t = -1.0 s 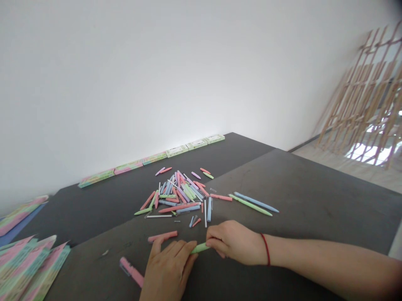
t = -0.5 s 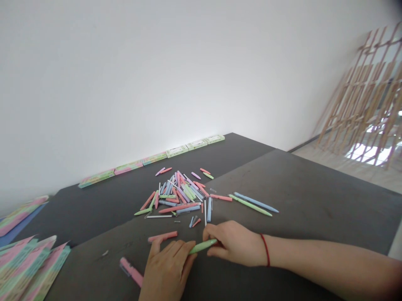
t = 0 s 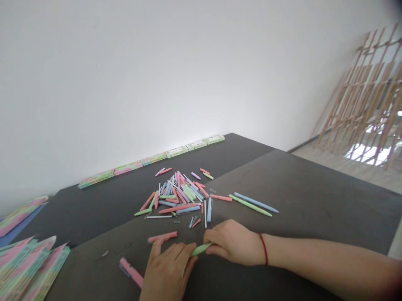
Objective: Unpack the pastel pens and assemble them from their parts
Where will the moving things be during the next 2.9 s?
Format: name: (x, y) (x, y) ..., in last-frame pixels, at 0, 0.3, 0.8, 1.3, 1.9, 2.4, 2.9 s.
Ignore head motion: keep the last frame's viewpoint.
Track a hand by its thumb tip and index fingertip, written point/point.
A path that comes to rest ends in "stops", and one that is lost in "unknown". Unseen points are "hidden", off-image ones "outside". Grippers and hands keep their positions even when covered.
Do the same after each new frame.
green pen: (196, 252) (196, 252) (197, 254) (195, 252) (184, 246) (173, 246) (174, 253)
left hand: (194, 250)/(199, 249) (194, 252)/(199, 249) (194, 256)/(199, 251) (191, 253)/(195, 241) (152, 233)/(171, 229) (141, 235)/(157, 228) (146, 245)/(159, 234)
right hand: (206, 253)/(209, 250) (206, 260)/(207, 250) (207, 265)/(208, 253) (206, 254)/(209, 252) (203, 250)/(204, 248) (202, 263)/(202, 255) (201, 267)/(201, 261)

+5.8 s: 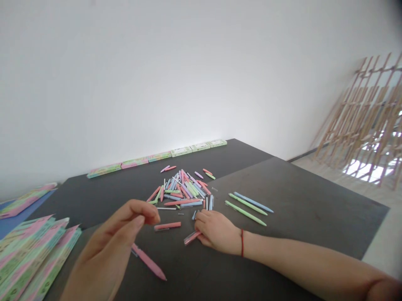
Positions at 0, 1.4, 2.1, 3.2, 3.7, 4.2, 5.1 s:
pink pen barrel with clip: (193, 237) (201, 245) (200, 247) (204, 248) (201, 246) (203, 241) (201, 236)
left hand: (153, 220)/(154, 215) (199, 247)/(203, 241) (198, 245)/(197, 244) (198, 248)/(196, 246) (200, 243)/(200, 243) (197, 242)/(201, 238) (196, 245)/(199, 244)
right hand: (198, 236)/(199, 233) (197, 224)/(197, 223) (204, 244)/(202, 241) (201, 245)/(199, 245) (204, 237)/(198, 234) (198, 211)/(197, 211) (204, 237)/(202, 236)

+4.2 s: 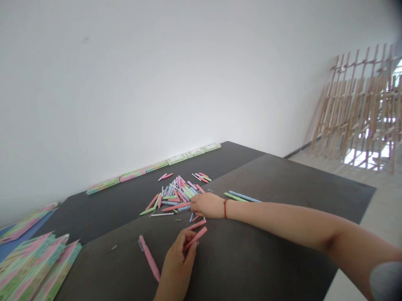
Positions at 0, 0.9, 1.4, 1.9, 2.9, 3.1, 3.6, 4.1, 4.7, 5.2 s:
left hand: (195, 243)/(199, 239) (194, 246)/(197, 245) (198, 254)/(200, 259) (196, 248)/(197, 251) (197, 245)/(197, 249) stops
right hand: (196, 214)/(195, 214) (201, 237)/(200, 237) (198, 220)/(197, 220) (194, 226)/(195, 224) (204, 239)/(206, 240) (205, 239)/(205, 240) (205, 239)/(206, 240) (204, 239)/(206, 239) (203, 240)/(205, 240) (204, 246)/(192, 232)

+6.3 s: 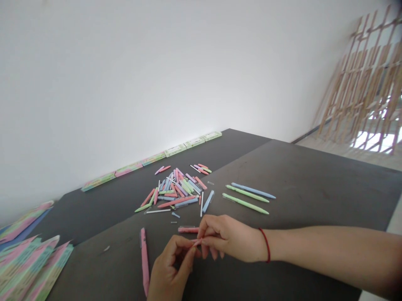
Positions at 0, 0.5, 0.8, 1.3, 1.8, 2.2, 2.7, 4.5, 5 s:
small pink clicker piece: (198, 242) (199, 247) (199, 247) (200, 244) (202, 229) (203, 233) (202, 231) hidden hidden
left hand: (197, 248)/(197, 250) (196, 253)/(197, 261) (197, 253)/(197, 260) (198, 249)/(197, 252) (191, 248)/(193, 241) (190, 246)/(192, 241) (186, 247)/(184, 241) unknown
right hand: (200, 244)/(201, 242) (202, 247)/(203, 247) (202, 249)/(203, 248) (205, 249)/(201, 245) (211, 228)/(209, 228) (212, 233)/(208, 232) (210, 232)/(205, 231) (204, 226)/(205, 223) (210, 209)/(210, 206)

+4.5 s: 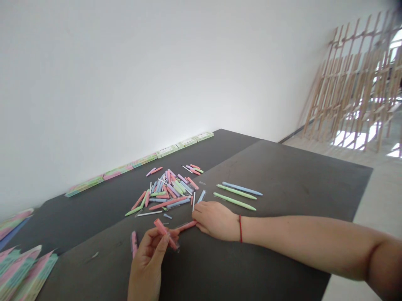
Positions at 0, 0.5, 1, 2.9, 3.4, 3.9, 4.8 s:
pink tapered pen front section: hidden hidden hidden (191, 173) (191, 230) (193, 238) (196, 255)
white ink refill: (193, 201) (193, 201) (193, 201) (193, 201) (193, 201) (195, 211) (189, 233)
right hand: (197, 226)/(198, 223) (202, 209)/(202, 206) (194, 195)/(194, 196) (190, 176)/(191, 171) (196, 232)/(198, 235) (198, 211)/(198, 211) (190, 228)/(193, 225)

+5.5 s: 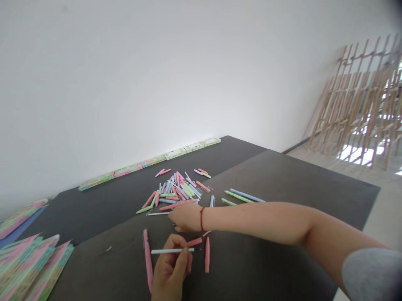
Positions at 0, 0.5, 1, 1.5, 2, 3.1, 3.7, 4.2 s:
pink pen barrel with clip: (190, 243) (190, 243) (190, 243) (190, 243) (190, 243) (194, 236) (201, 238) (201, 243)
white ink refill: (175, 250) (167, 248) (175, 247) (176, 248) (181, 251) (210, 225) (205, 235) (206, 241)
small metal spring: (175, 226) (200, 225) (202, 242) (203, 242) (199, 245) hidden hidden hidden
left hand: (189, 244)/(187, 253) (181, 241)/(179, 248) (186, 242)/(184, 252) (190, 243)/(187, 252) (194, 245)/(191, 254) (188, 244)/(189, 245) (189, 251)/(200, 240) (195, 250)/(201, 246)
right hand: (177, 228)/(177, 225) (205, 230)/(204, 227) (210, 249)/(208, 244) (210, 247)/(210, 244) (201, 248)/(201, 251) (224, 216)/(225, 220) (211, 233)/(212, 236) (209, 240)/(211, 245)

